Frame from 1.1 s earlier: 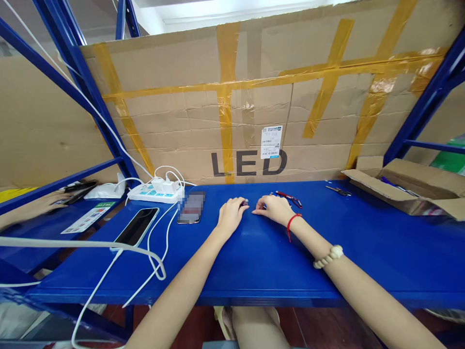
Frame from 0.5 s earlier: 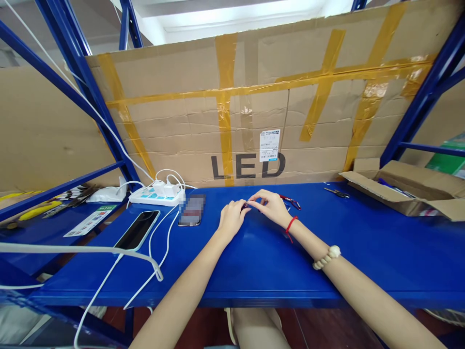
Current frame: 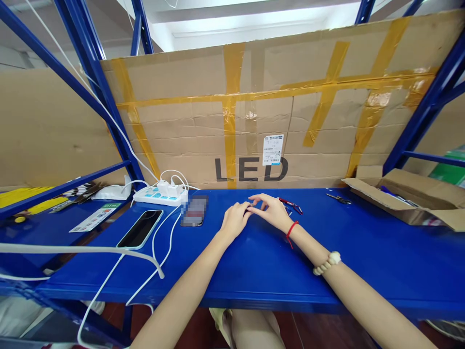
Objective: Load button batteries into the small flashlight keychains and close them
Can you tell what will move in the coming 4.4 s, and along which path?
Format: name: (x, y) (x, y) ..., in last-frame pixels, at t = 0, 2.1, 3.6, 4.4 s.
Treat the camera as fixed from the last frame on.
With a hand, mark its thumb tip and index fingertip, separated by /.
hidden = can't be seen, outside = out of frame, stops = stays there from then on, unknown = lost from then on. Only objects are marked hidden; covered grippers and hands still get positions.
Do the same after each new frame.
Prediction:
left hand: (250, 211)/(251, 208) (222, 290)/(223, 282) (246, 205)/(251, 208) (249, 204)/(253, 208)
right hand: (249, 208)/(249, 200) (247, 214)/(252, 211) (269, 219)/(273, 222) (269, 221)/(266, 218)

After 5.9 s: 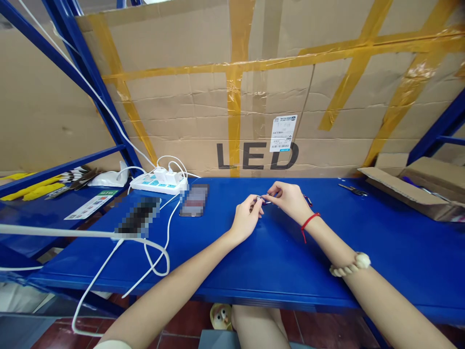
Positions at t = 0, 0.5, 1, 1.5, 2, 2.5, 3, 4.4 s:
small blue flashlight keychain: (257, 202) (251, 200) (252, 203) (246, 196) (251, 197) (251, 197) (250, 196) (258, 203)
left hand: (262, 199)/(265, 203) (257, 198)/(257, 199) (256, 202)/(254, 202) (249, 194)/(248, 193) (253, 198)/(254, 197) (254, 198)/(256, 198) (255, 197)/(255, 196) (259, 204)/(261, 206)
right hand: (264, 195)/(269, 196) (259, 195)/(265, 196) (260, 197)/(263, 197) (259, 195)/(259, 193) (260, 193)/(258, 191) (265, 189)/(260, 184) (260, 195)/(256, 190) (261, 202)/(266, 195)

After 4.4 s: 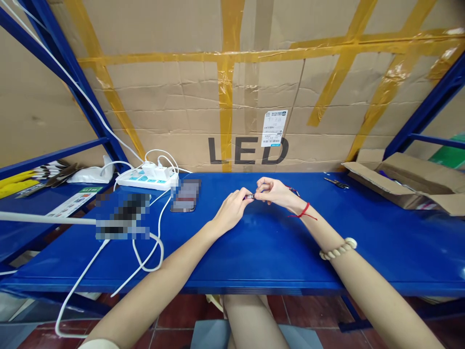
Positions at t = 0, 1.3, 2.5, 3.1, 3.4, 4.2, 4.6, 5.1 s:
left hand: (251, 198)/(252, 200) (258, 205)/(256, 205) (249, 193)/(251, 192) (250, 199)/(253, 200) (252, 202)/(255, 200) (250, 200)/(253, 199) (249, 202)/(249, 203) (249, 204)/(249, 205)
right hand: (253, 196)/(258, 189) (259, 203)/(260, 206) (255, 193)/(252, 191) (253, 198)/(254, 197) (253, 198)/(254, 198) (252, 199)/(255, 197) (252, 201)/(255, 200) (250, 201)/(253, 203)

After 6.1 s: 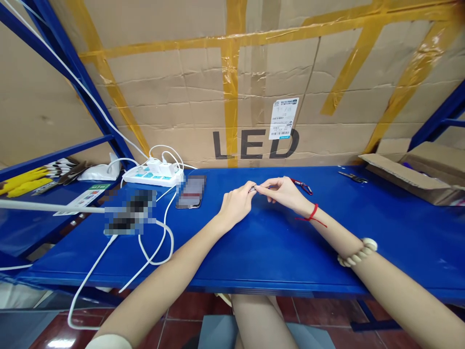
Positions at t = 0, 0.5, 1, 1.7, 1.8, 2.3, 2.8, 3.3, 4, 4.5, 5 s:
left hand: (254, 191)/(257, 189) (253, 188)/(255, 190) (255, 189)/(258, 192) (257, 194)/(261, 196) (258, 194)/(261, 196) (258, 194)/(261, 195) (256, 197)/(258, 200) (255, 200)/(256, 201) (257, 193)/(262, 193) stops
right hand: (256, 188)/(257, 193) (259, 187)/(257, 185) (259, 190)/(257, 188) (261, 192)/(259, 191) (261, 192)/(260, 191) (261, 193)/(260, 191) (258, 196)/(261, 196) (256, 200)/(259, 200) (258, 191)/(258, 193) (262, 186)/(262, 183) (258, 190)/(259, 188)

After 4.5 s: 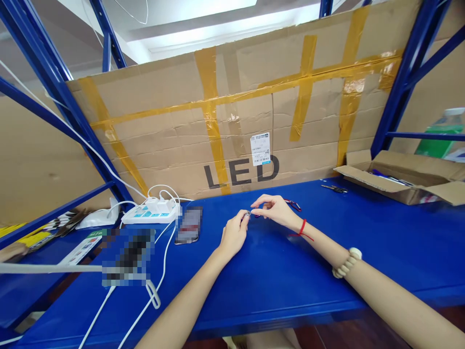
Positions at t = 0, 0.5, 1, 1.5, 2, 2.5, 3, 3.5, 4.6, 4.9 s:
right hand: (252, 212)/(252, 208) (249, 217)/(250, 214) (247, 213)/(246, 213) (252, 199)/(253, 202) (258, 197)/(273, 209) (260, 202)/(278, 214) (260, 203)/(276, 216) (257, 203)/(268, 215) (253, 206)/(254, 190) (253, 207)/(254, 192)

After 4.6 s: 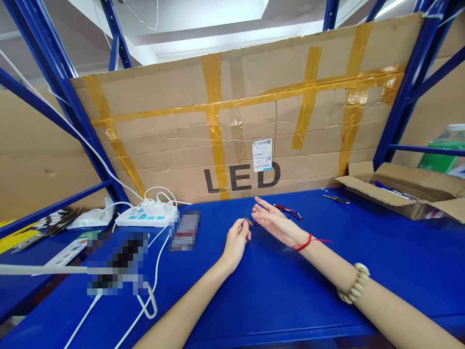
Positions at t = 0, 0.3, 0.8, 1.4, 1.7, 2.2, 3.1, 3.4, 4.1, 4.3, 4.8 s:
small blue flashlight keychain: (245, 223) (242, 223) (243, 224) (244, 223) (242, 221) (244, 219) (248, 225) (253, 230) (256, 234) (254, 233) (251, 231)
left hand: (251, 218)/(252, 226) (249, 219)/(251, 226) (250, 219)/(252, 227) (252, 220)/(253, 228) (247, 217)/(250, 225) (249, 217)/(251, 225) (254, 222)/(256, 231) (258, 229)/(262, 236) (258, 234)/(262, 243) (256, 234)/(263, 241) (254, 232)/(262, 229)
right hand: (254, 214)/(254, 197) (253, 215)/(254, 199) (249, 221)/(249, 202) (250, 219)/(249, 203) (250, 211)/(248, 204) (248, 216)/(246, 216) (251, 224)/(250, 222) (258, 229)/(257, 227) (259, 235)/(258, 232) (257, 235)/(257, 231) (255, 230)/(255, 228)

